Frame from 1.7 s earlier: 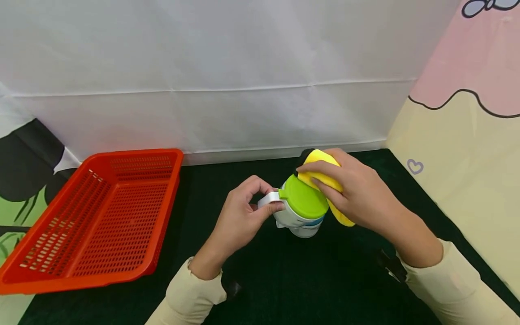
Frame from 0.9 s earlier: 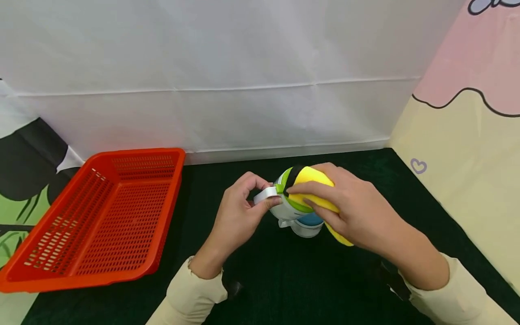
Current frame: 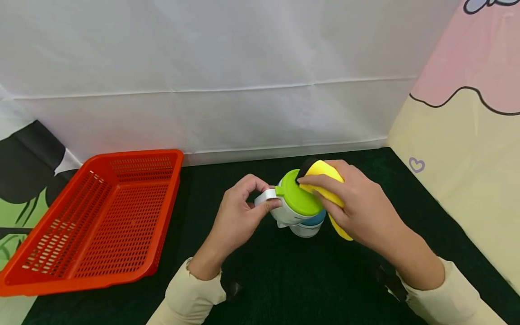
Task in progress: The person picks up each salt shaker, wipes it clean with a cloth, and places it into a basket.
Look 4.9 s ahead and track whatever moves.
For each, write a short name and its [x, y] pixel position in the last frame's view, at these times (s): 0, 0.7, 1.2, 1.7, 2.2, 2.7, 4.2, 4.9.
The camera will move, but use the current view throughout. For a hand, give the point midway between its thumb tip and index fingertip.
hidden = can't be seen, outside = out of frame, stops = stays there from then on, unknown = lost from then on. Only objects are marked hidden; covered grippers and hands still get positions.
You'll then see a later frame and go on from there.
salt shaker with green lid: [296, 197] [277, 182] [251, 164] [179, 141] [139, 151] [150, 176] [146, 196] [146, 196]
yellow cloth with black edge: [327, 191] [336, 226] [352, 223] [365, 225] [374, 231] [375, 235] [375, 238] [382, 241]
left hand: [267, 198] [248, 184] [220, 168] [141, 144] [110, 151] [128, 169] [123, 186] [229, 159]
right hand: [301, 192] [308, 228] [325, 223] [337, 222] [344, 225] [344, 229] [345, 233] [352, 235]

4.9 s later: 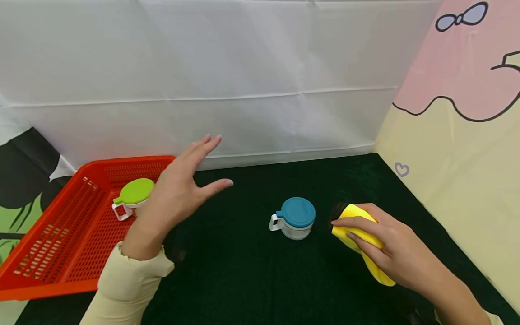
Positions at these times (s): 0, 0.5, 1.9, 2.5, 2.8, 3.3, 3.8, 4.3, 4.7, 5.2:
salt shaker with blue lid: [297, 218] [297, 218] [288, 201] [288, 193] [283, 193] [282, 195] [283, 196] [293, 193] [285, 185] [285, 184]
yellow cloth with black edge: [361, 237] [363, 238] [350, 212] [323, 192] [319, 199] [320, 208] [322, 207] [326, 201] [317, 212] [316, 211]
left hand: [219, 162] [267, 201] [264, 195] [263, 188] [260, 188] [261, 188] [261, 188] [263, 186] [258, 180] [258, 180]
right hand: [333, 233] [334, 232] [331, 195] [297, 187] [295, 197] [296, 206] [298, 206] [314, 183] [307, 196] [306, 194]

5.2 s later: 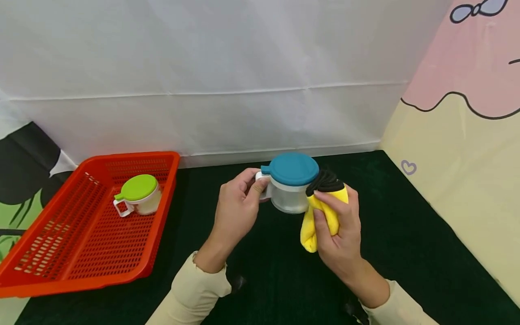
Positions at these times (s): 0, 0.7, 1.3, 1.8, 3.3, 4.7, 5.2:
yellow cloth with black edge: [323, 210] [326, 200] [325, 195] [322, 193] [311, 201] [298, 202] [302, 201]
right hand: [313, 193] [313, 184] [297, 198] [294, 199] [287, 196] [277, 206] [281, 199]

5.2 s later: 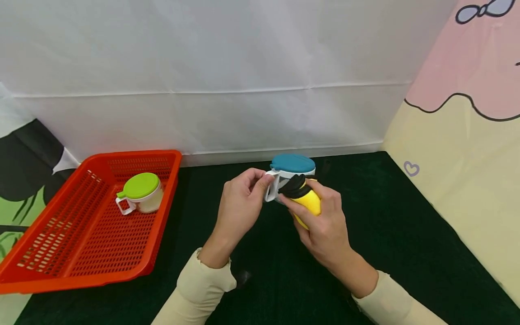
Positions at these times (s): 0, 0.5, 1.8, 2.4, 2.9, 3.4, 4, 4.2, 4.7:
salt shaker with blue lid: [291, 172] [293, 175] [295, 192] [301, 205] [303, 209] [307, 222] [312, 240] [308, 239] [308, 244]
yellow cloth with black edge: [304, 201] [322, 191] [328, 220] [341, 214] [342, 203] [340, 203] [335, 212] [338, 211] [331, 217]
left hand: [265, 178] [264, 177] [263, 199] [268, 208] [266, 212] [273, 220] [275, 230] stops
right hand: [282, 199] [304, 177] [308, 179] [311, 181] [312, 181] [307, 190] [299, 204] [302, 200] [298, 207]

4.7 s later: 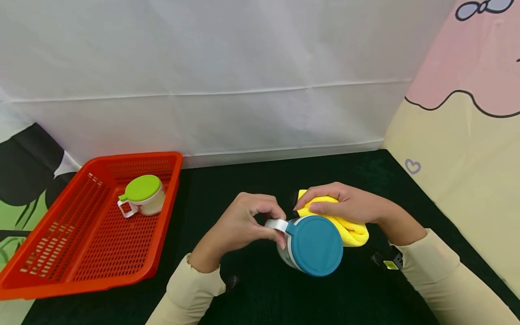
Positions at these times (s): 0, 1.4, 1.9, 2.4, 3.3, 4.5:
salt shaker with blue lid: [312, 245] [307, 237] [316, 238] [304, 222] [316, 238] [304, 195]
yellow cloth with black edge: [335, 217] [329, 203] [333, 203] [341, 202] [334, 210] [343, 196]
left hand: [279, 234] [275, 225] [280, 227] [273, 221] [278, 228] [270, 198]
right hand: [301, 207] [297, 198] [298, 194] [310, 187] [297, 193] [325, 175]

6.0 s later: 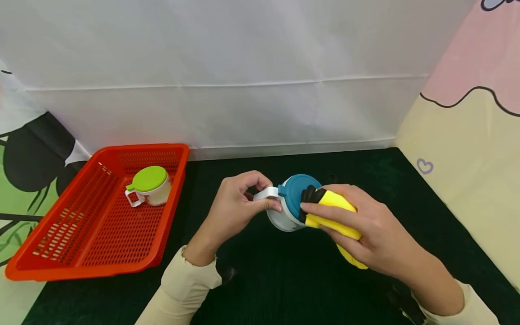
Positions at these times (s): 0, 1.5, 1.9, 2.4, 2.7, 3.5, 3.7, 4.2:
salt shaker with blue lid: [292, 201] [292, 199] [293, 204] [303, 198] [297, 200] [298, 199] [291, 192] [293, 193]
yellow cloth with black edge: [334, 219] [325, 208] [324, 205] [334, 186] [329, 195] [321, 189] [323, 199] [320, 193]
left hand: [271, 199] [278, 197] [280, 200] [279, 195] [280, 194] [284, 194] [276, 190] [278, 191]
right hand: [307, 210] [301, 190] [299, 188] [303, 180] [303, 184] [299, 178] [301, 191] [297, 183]

